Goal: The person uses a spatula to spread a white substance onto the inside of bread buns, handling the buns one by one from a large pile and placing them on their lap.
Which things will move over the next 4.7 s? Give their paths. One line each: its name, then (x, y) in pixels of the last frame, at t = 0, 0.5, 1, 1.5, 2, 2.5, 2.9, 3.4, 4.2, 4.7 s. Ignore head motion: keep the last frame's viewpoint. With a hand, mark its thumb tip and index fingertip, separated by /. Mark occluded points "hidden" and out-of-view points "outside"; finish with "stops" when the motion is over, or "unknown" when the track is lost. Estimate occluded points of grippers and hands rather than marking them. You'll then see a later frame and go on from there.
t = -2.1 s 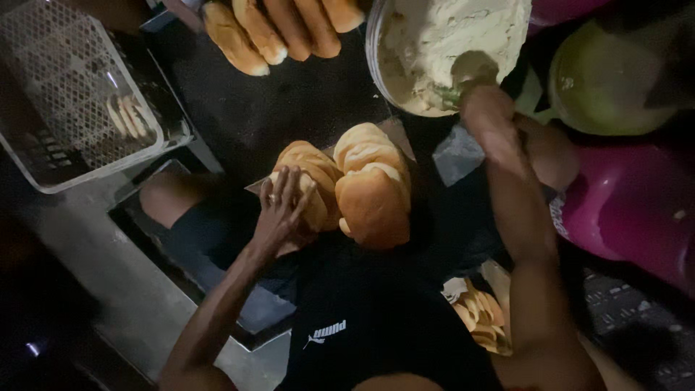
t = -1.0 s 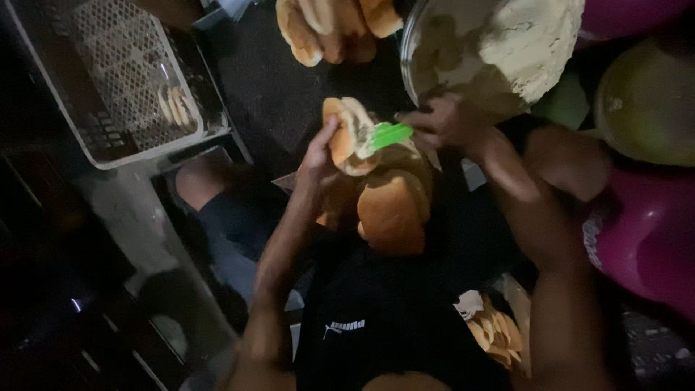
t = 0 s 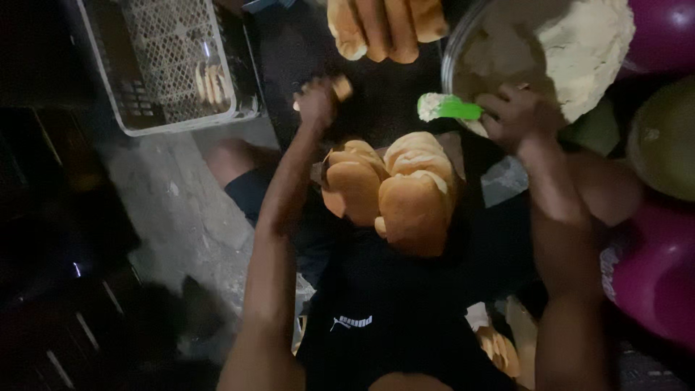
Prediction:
green spatula: (456, 109) (469, 99) (492, 115) (474, 125) (416, 143) (417, 136) (452, 107) (475, 108) (484, 104) (480, 116)
split bread bun: (326, 93) (292, 52) (308, 62) (308, 62) (308, 62) (308, 62) hidden hidden hidden hidden
split bread bun: (352, 191) (352, 191) (342, 207) (340, 205) (388, 170) (373, 134) (322, 104) (335, 103) (310, 76) (310, 76)
split bread bun: hidden hidden hidden hidden hidden hidden (358, 197) (358, 197) (350, 204) (343, 207)
left hand: (329, 87)/(325, 72) (295, 55)/(296, 48) (356, 235)/(360, 185) (347, 212)/(339, 165) (352, 125)/(388, 131) (369, 129)/(376, 120) (324, 105)/(323, 91) (346, 101)/(338, 88) (381, 233)/(346, 188) (353, 218)/(345, 169)
right hand: (482, 114)/(484, 103) (494, 108)/(494, 87) (504, 136)/(505, 141) (483, 140)/(489, 131) (437, 151)/(437, 136) (440, 148)/(434, 125) (483, 116)/(484, 112) (503, 120)/(504, 99) (496, 130)/(499, 127) (487, 129)/(497, 116)

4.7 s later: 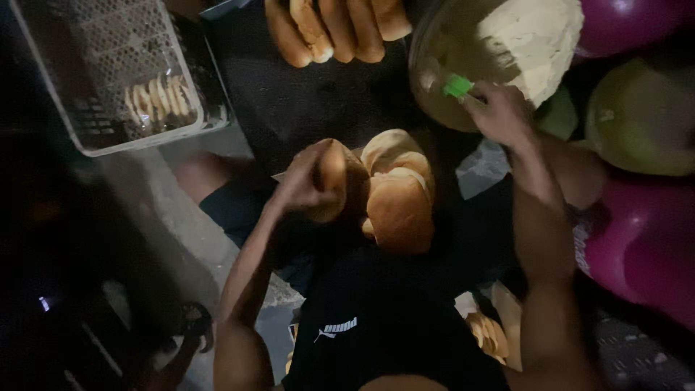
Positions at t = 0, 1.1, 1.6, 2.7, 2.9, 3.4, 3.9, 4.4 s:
green spatula: (456, 87) (380, 123) (442, 74) (457, 57) (445, 62) (440, 75) (396, 127) (399, 115)
split bread bun: (327, 180) (340, 103) (303, 72) (283, 20) stops
split bread bun: hidden hidden (336, 170) (324, 160) (328, 164) (347, 137) (360, 129) (329, 93)
left hand: (337, 192)/(327, 143) (342, 96)/(349, 93) (304, 86)/(298, 62) (363, 193)/(359, 157) (357, 189)/(349, 153) (352, 123)/(353, 113) (333, 90)/(360, 100) (327, 99)/(326, 89)
right hand: (463, 98)/(472, 87) (415, 121)/(399, 108) (473, 88)/(469, 70) (466, 93)/(469, 94) (457, 86)/(455, 71) (450, 96)/(457, 88) (422, 124)/(414, 107) (426, 112)/(420, 95)

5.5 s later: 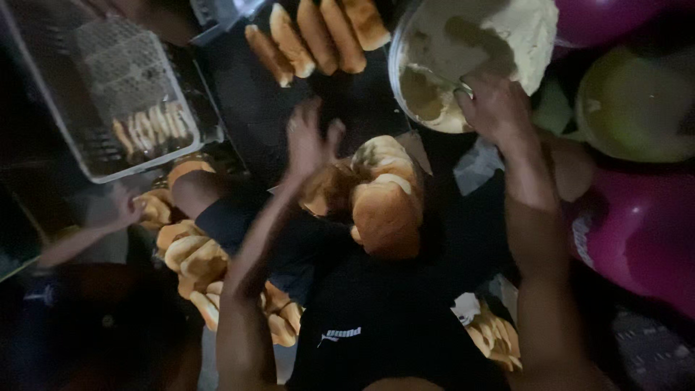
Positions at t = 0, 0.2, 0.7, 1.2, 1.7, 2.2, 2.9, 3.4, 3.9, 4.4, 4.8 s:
green spatula: (463, 89) (463, 82) (441, 91) (391, 160) (385, 169) (426, 127) (466, 121) (435, 103) (449, 108) (401, 137) (378, 161)
split bread bun: (386, 219) (386, 214) (358, 188) (363, 171) (338, 144) (316, 127) (281, 80) stops
split bread bun: hidden hidden hidden (388, 232) (388, 232) (388, 232) (388, 232) (379, 234) (374, 231) (342, 190) (348, 182)
left hand: (337, 128)/(318, 103) (417, 243)/(406, 192) (385, 204)/(370, 170) (341, 131)/(372, 140) (339, 133)/(347, 126) (334, 119)/(330, 108) (364, 190)/(351, 167) (398, 253)/(393, 219) (402, 242)/(395, 184) (341, 187)/(346, 170) (323, 148)/(349, 145)
right hand: (461, 94)/(466, 82) (470, 109)/(473, 100) (458, 116)/(466, 115) (415, 162)/(407, 151) (417, 166)/(406, 151) (453, 134)/(454, 123) (469, 134)/(474, 125) (451, 130)/(456, 124) (463, 127)/(467, 110) (420, 154)/(424, 144) (400, 164)/(394, 153)

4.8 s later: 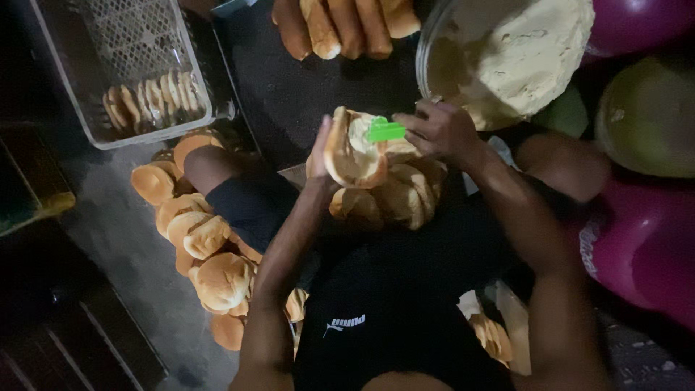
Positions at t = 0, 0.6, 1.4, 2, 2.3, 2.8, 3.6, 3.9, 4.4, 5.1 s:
green spatula: (384, 130) (387, 156) (453, 71) (444, 96) (438, 86) (399, 131) (370, 152) (372, 140) (421, 73) (455, 70)
split bread bun: (354, 149) (326, 121) (289, 47) (286, 51) (286, 51) (286, 51) hidden hidden hidden hidden
split bread bun: (356, 206) (356, 206) (356, 206) (346, 214) (381, 198) (361, 146) (335, 146) (330, 125) (297, 98) (282, 49)
split bread bun: (325, 171) (325, 171) (325, 171) (325, 171) (325, 171) (325, 171) (325, 171) (325, 171) (325, 171) (322, 156)
left hand: (326, 117)/(354, 115) (339, 115)/(346, 110) (301, 66)/(286, 51) (355, 209)/(359, 185) (399, 196)/(385, 149) (352, 130)/(367, 118) (321, 116)/(343, 118) (335, 127)/(345, 122) (316, 92)/(299, 70) (341, 155)/(326, 119)
right hand: (408, 133)/(401, 121) (412, 148)/(405, 133) (466, 81)/(477, 65) (445, 120)/(451, 121) (440, 100)/(436, 106) (413, 137)/(414, 141) (402, 152)/(386, 131) (410, 139)/(394, 121) (455, 86)/(453, 66) (456, 93)/(461, 82)

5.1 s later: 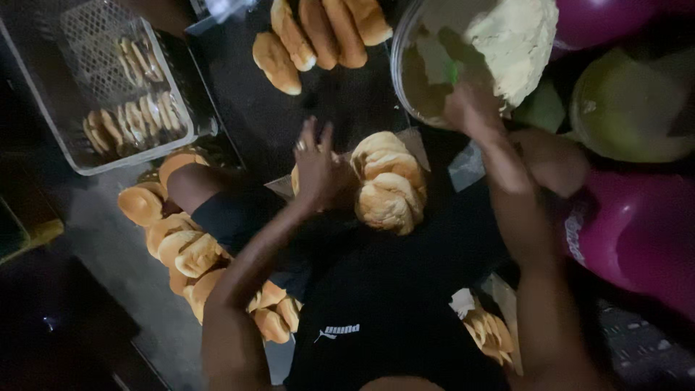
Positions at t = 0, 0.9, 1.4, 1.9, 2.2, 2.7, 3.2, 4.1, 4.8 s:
green spatula: (453, 73) (423, 125) (389, 154) (412, 123) (422, 113) (470, 111) (439, 121) (426, 80) (369, 165)
split bread bun: (324, 180) (354, 171) (351, 158) (319, 120) (310, 121) (274, 71) (262, 77) hidden hidden
split bread bun: hidden hidden hidden (335, 196) (335, 196) (335, 196) (316, 200) (355, 178) (330, 170)
left hand: (342, 165)/(325, 130) (364, 175)/(348, 134) (333, 135)/(351, 132) (311, 115)/(317, 107) (327, 116)/(320, 100) (292, 104)/(271, 89) (354, 192)/(339, 157) (290, 149)/(347, 127) (324, 132)/(340, 130)
right hand: (456, 97)/(460, 85) (442, 140)/(442, 127) (414, 151)/(406, 135) (432, 133)/(428, 119) (454, 122)/(448, 103) (485, 128)/(486, 125) (451, 126)/(457, 132) (429, 90)/(423, 103) (396, 165)/(387, 149)

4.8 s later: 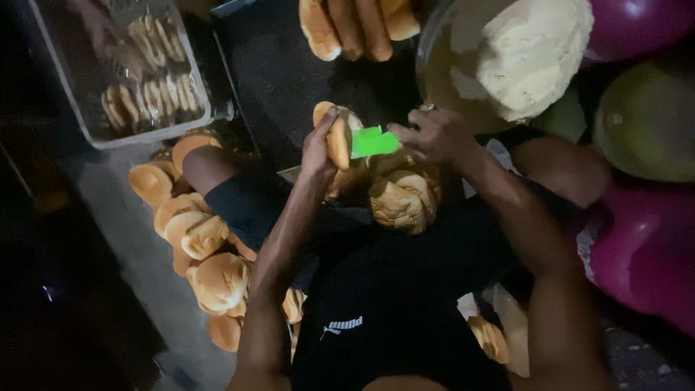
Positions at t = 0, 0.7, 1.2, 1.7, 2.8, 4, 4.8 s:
green spatula: (374, 142) (429, 82) (426, 83) (463, 93) (406, 143) (434, 98) (484, 90)
split bread bun: (336, 134) (293, 72) (294, 72) (304, 45) stops
split bread bun: (402, 200) (402, 200) (402, 200) (382, 211) (371, 183) (315, 107) (267, 39)
split bread bun: hidden hidden hidden hidden (413, 185) (413, 185) (398, 171)
left hand: (330, 108)/(346, 110) (304, 87)/(296, 71) (301, 81)/(290, 61) (382, 218)/(375, 194) (338, 150)/(365, 149) (332, 102)/(326, 87) (407, 170)/(383, 115)
right hand: (400, 143)/(392, 126) (459, 97)/(457, 84) (456, 96)/(457, 77) (462, 123)/(463, 117) (424, 154)/(426, 148) (465, 110)/(470, 91) (468, 105)/(474, 95)

